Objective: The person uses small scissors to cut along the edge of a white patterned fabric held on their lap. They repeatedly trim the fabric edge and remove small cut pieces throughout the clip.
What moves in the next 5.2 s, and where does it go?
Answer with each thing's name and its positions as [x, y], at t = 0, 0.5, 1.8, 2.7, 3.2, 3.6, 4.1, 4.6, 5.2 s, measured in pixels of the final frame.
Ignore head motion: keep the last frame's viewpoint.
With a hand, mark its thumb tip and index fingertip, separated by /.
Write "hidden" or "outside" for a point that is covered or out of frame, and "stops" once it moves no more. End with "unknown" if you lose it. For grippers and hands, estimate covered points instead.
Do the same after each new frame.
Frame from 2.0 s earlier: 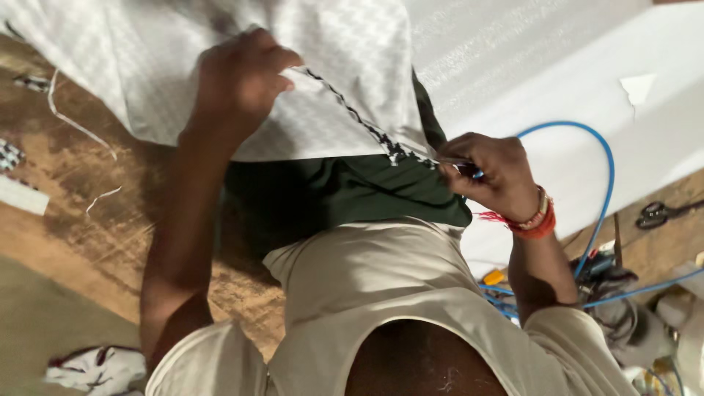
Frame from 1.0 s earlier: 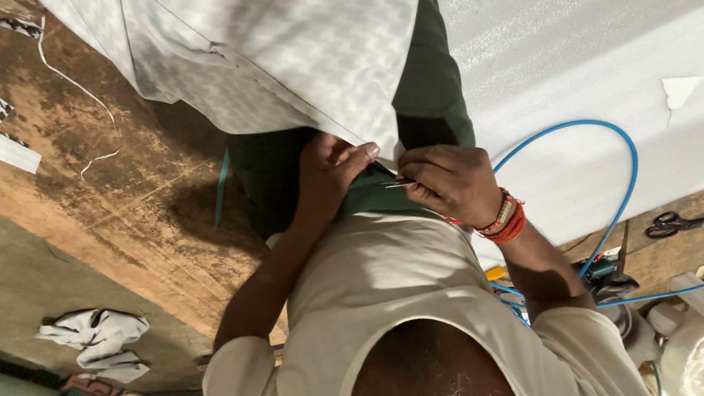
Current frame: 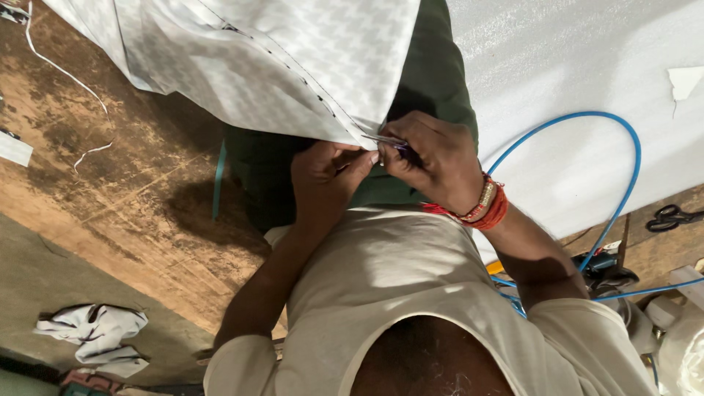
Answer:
small purple-handled thread snips: [391, 142] [399, 138] [389, 139] [383, 143] [429, 137] [393, 147] [418, 138] [415, 138] [413, 134]
left hand: [372, 158]/[367, 150] [374, 157]/[368, 149] [373, 152]/[370, 145] [373, 153]/[367, 147] [372, 159]/[362, 157] [373, 160]/[363, 156] [347, 145]/[343, 142] [360, 158]/[332, 161] [372, 146]/[365, 135]
right hand: [382, 147]/[390, 134] [387, 149]/[389, 139] [383, 147]/[387, 134] [383, 151]/[391, 138] [411, 141]/[412, 133] [386, 153]/[385, 140] [416, 165]/[404, 152] [427, 154]/[409, 129] [407, 152]/[403, 121]

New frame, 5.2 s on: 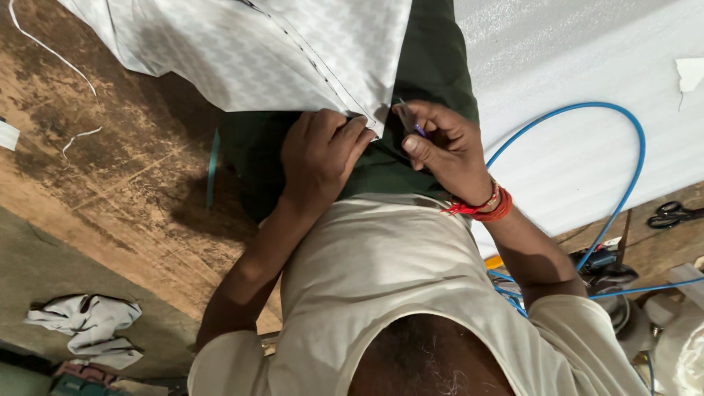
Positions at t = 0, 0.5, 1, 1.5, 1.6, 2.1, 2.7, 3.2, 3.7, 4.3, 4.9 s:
white houndstooth-patterned fabric: [269, 53] [264, 51] [264, 51] [261, 52] [260, 52] [261, 52] [261, 52] [266, 38] [260, 26] [223, 1] outside
small purple-handled thread snips: [412, 123] [403, 132] [386, 139] [382, 139] [382, 138] [378, 138] [383, 131] [415, 120] [429, 118] [461, 104] [523, 89]
left hand: [371, 134]/[363, 122] [364, 131]/[364, 122] [359, 141]/[356, 135] [361, 148]/[355, 138] [360, 148]/[355, 139] [358, 149]/[356, 140] [347, 136]/[343, 110] [372, 129]/[359, 102] [364, 117]/[357, 112] [306, 52]/[314, 30] [232, 100]/[241, 102]
right hand: [406, 142]/[403, 110] [394, 149]/[397, 120] [388, 155]/[392, 127] [382, 155]/[389, 127] [380, 153]/[387, 128] [375, 153]/[382, 131] [360, 145]/[387, 116] [401, 124]/[402, 122] [422, 114]/[419, 97] [444, 96]/[437, 97] [500, 90]/[492, 88]

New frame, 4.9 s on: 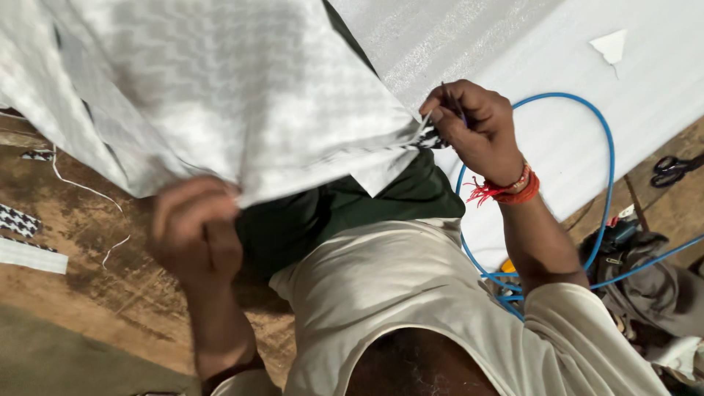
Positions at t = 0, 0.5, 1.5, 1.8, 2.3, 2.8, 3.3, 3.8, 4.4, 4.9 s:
white houndstooth-patterned fabric: [209, 88] [195, 77] [126, 28] [140, 39] [186, 78] [194, 78] [195, 76] [190, 76] [194, 74] [199, 74]
small purple-handled thread snips: [455, 105] [429, 95] hidden hidden [414, 86] [407, 101] [425, 70] [420, 71] [412, 76] [419, 55]
left hand: [217, 184]/[226, 182] [366, 139]/[359, 110] [339, 115]/[303, 118] [338, 162]/[314, 132] [349, 156]/[337, 147] [367, 133]/[363, 118] [326, 149]/[322, 145] [359, 134]/[354, 121] [345, 134]/[343, 130] [380, 173]/[376, 168]
right hand: [437, 111]/[431, 111] [413, 103]/[404, 100] [338, 117]/[344, 86] [411, 120]/[409, 116] [394, 100]/[401, 113] [385, 114]/[388, 125] [403, 80]/[412, 102] [399, 81]/[404, 104] [382, 91]/[382, 94] [399, 47]/[403, 63]

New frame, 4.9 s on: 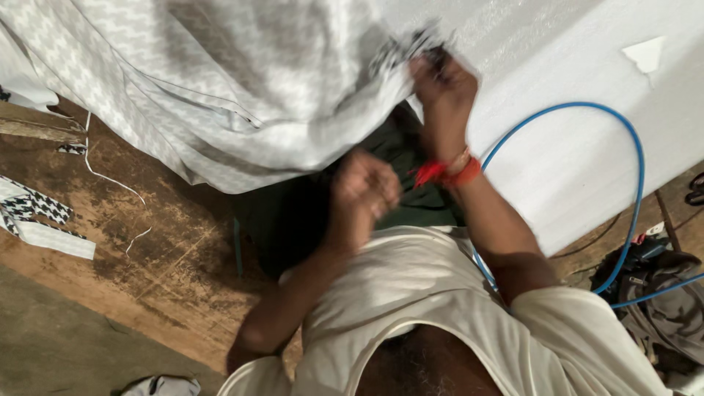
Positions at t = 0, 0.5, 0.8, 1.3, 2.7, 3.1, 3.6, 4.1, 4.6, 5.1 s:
white houndstooth-patterned fabric: [220, 77] [219, 67] [217, 78] [233, 80] [265, 117] [269, 122] stops
small purple-handled thread snips: [438, 62] [456, 98] [445, 130] [473, 72] [416, 161] [413, 175] [419, 170] [417, 168] [421, 158] [417, 167]
left hand: [391, 179]/[388, 174] [387, 158]/[388, 142] [394, 145]/[388, 149] [396, 194]/[379, 196] [369, 178]/[370, 171] [379, 181]/[377, 175] [382, 181]/[380, 175] [382, 179]/[380, 174] stops
right hand: [417, 53]/[421, 69] [426, 124]/[417, 110] [402, 147]/[403, 127] [446, 59]/[439, 56] [400, 163]/[394, 152] [403, 176]/[390, 156] [402, 175]/[402, 159] [396, 174]/[393, 162] [403, 168]/[402, 168] [411, 181]/[405, 175]

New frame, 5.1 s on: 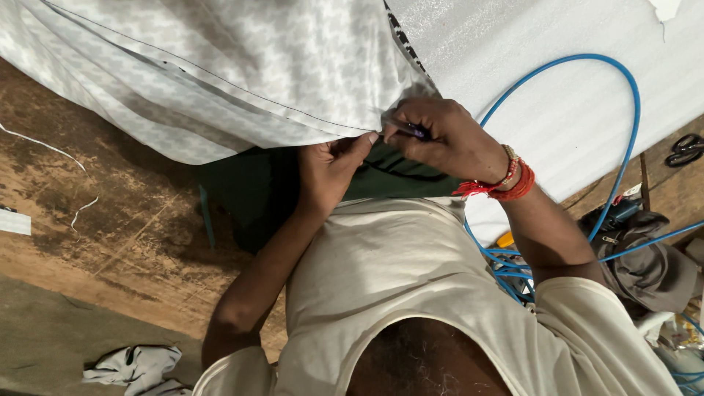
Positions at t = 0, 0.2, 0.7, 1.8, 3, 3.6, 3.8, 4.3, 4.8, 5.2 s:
white houndstooth-patterned fabric: [236, 68] [232, 68] [225, 69] [211, 57] [202, 13] [195, 58] [198, 58] [186, 51] [196, 54] [194, 55]
small purple-handled thread snips: [409, 128] [407, 125] [411, 102] [430, 89] [418, 111] [404, 114] [413, 116] [389, 125] [399, 112] [399, 100]
left hand: [371, 136]/[370, 132] [367, 136]/[365, 130] [368, 134]/[361, 121] [381, 170]/[373, 169] [206, 81]/[216, 96] [324, 133]/[317, 103] [337, 137]/[333, 114] [332, 132]/[327, 125] [347, 134]/[352, 120] [351, 131]/[351, 122]
right hand: [402, 144]/[396, 138] [396, 140]/[387, 137] [399, 125]/[391, 126] [420, 76]/[417, 68] [405, 111]/[398, 95] [382, 117]/[376, 104] [383, 119]/[381, 106] [367, 135]/[368, 107] [373, 129]/[364, 120] [374, 123]/[367, 118]

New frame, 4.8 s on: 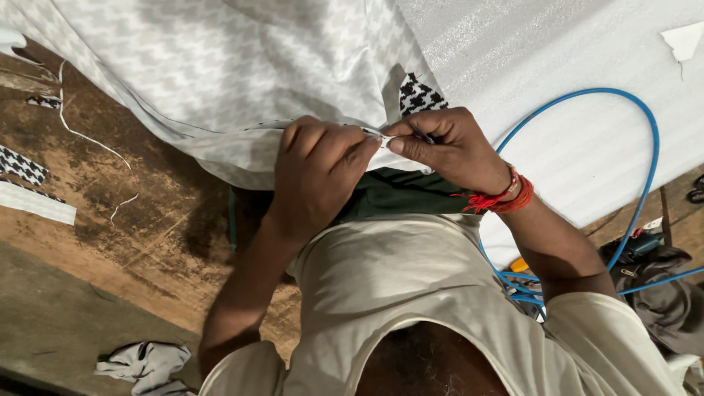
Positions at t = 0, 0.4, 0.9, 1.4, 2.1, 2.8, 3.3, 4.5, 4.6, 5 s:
white houndstooth-patterned fabric: [242, 72] [241, 72] [236, 68] [237, 63] [249, 78] [271, 48] [266, 89] stops
small purple-handled thread snips: [420, 132] [420, 121] [424, 123] [490, 105] [425, 159] [495, 139] [449, 181] [404, 164] [407, 162] [425, 146]
left hand: [371, 149]/[376, 137] [374, 147]/[375, 139] [341, 142]/[336, 135] [278, 181]/[273, 172] [391, 170]/[376, 165] [302, 100]/[299, 74] [306, 176]/[307, 174] [379, 167]/[372, 156] [380, 163]/[372, 157] [381, 161]/[373, 158]
right hand: [395, 146]/[386, 138] [396, 141]/[389, 136] [397, 135]/[392, 136] [447, 98]/[439, 89] [407, 157]/[399, 153] [469, 128]/[463, 124] [442, 173]/[422, 158] [394, 171]/[390, 141] [394, 170]/[393, 141] [406, 158]/[405, 160]

